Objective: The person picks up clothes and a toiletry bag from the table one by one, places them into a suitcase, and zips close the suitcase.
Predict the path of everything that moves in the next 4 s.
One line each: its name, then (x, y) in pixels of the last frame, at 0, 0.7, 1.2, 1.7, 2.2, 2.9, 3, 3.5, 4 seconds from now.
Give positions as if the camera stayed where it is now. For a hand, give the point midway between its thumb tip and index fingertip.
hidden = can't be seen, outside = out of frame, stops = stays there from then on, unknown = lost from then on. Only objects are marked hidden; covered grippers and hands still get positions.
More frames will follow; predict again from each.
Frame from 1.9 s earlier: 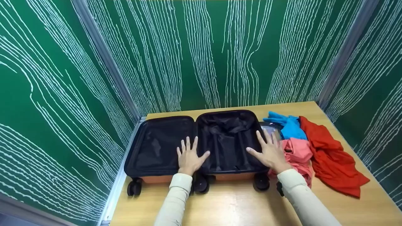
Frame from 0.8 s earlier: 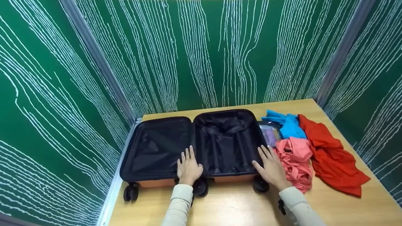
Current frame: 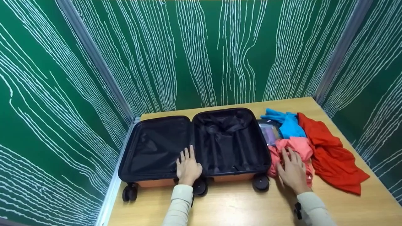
coral pink garment: (294, 157) (290, 158) (291, 159) (290, 159) (292, 162) (295, 165) (295, 164) (295, 161) (294, 149)
right hand: (287, 154) (288, 162) (287, 161) (292, 160) (302, 158) (307, 162) (308, 162) (311, 154) (312, 139)

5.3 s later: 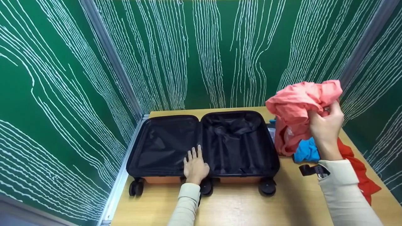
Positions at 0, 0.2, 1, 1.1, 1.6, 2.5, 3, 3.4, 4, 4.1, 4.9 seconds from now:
coral pink garment: (298, 110) (295, 106) (282, 93) (280, 93) (270, 95) (256, 113) (253, 124) (253, 133) (254, 139) stops
right hand: (322, 98) (318, 93) (305, 81) (303, 80) (290, 87) (273, 104) (268, 118) (268, 125) (266, 134) (263, 136) (257, 147)

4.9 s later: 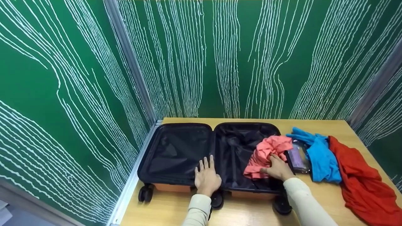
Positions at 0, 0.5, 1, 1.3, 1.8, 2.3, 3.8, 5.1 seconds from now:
right hand: (272, 162) (274, 158) (274, 155) (272, 157) (272, 157) (272, 159) (276, 157) (364, 188)

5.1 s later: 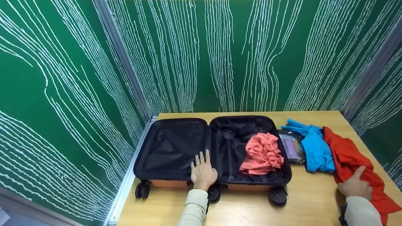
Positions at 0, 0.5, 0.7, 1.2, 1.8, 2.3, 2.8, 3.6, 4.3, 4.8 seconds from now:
red garment: (356, 171) (351, 174) (352, 175) (352, 176) (352, 180) (356, 188) (357, 189) (351, 189) (348, 191) (348, 191)

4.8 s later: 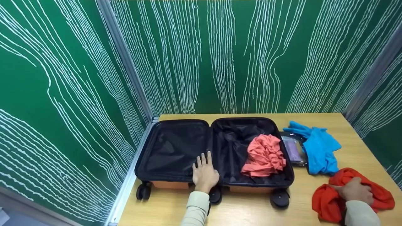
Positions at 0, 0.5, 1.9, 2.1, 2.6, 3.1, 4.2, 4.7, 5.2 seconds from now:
red garment: (351, 193) (350, 193) (343, 195) (337, 193) (323, 178) (318, 162) (296, 140) (290, 134) (284, 131)
right hand: (351, 184) (351, 181) (344, 180) (342, 177) (338, 161) (335, 146) (317, 129) (306, 129) (293, 131)

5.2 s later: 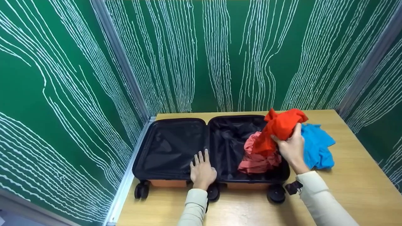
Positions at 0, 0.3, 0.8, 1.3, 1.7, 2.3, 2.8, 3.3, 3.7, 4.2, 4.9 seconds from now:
red garment: (279, 128) (272, 127) (264, 128) (257, 127) (251, 129) (243, 135) (241, 138) (237, 146) (236, 146) (230, 143) (225, 143)
right hand: (288, 127) (283, 126) (276, 128) (268, 124) (263, 126) (253, 133) (251, 136) (246, 144) (245, 147) (238, 149) (234, 155)

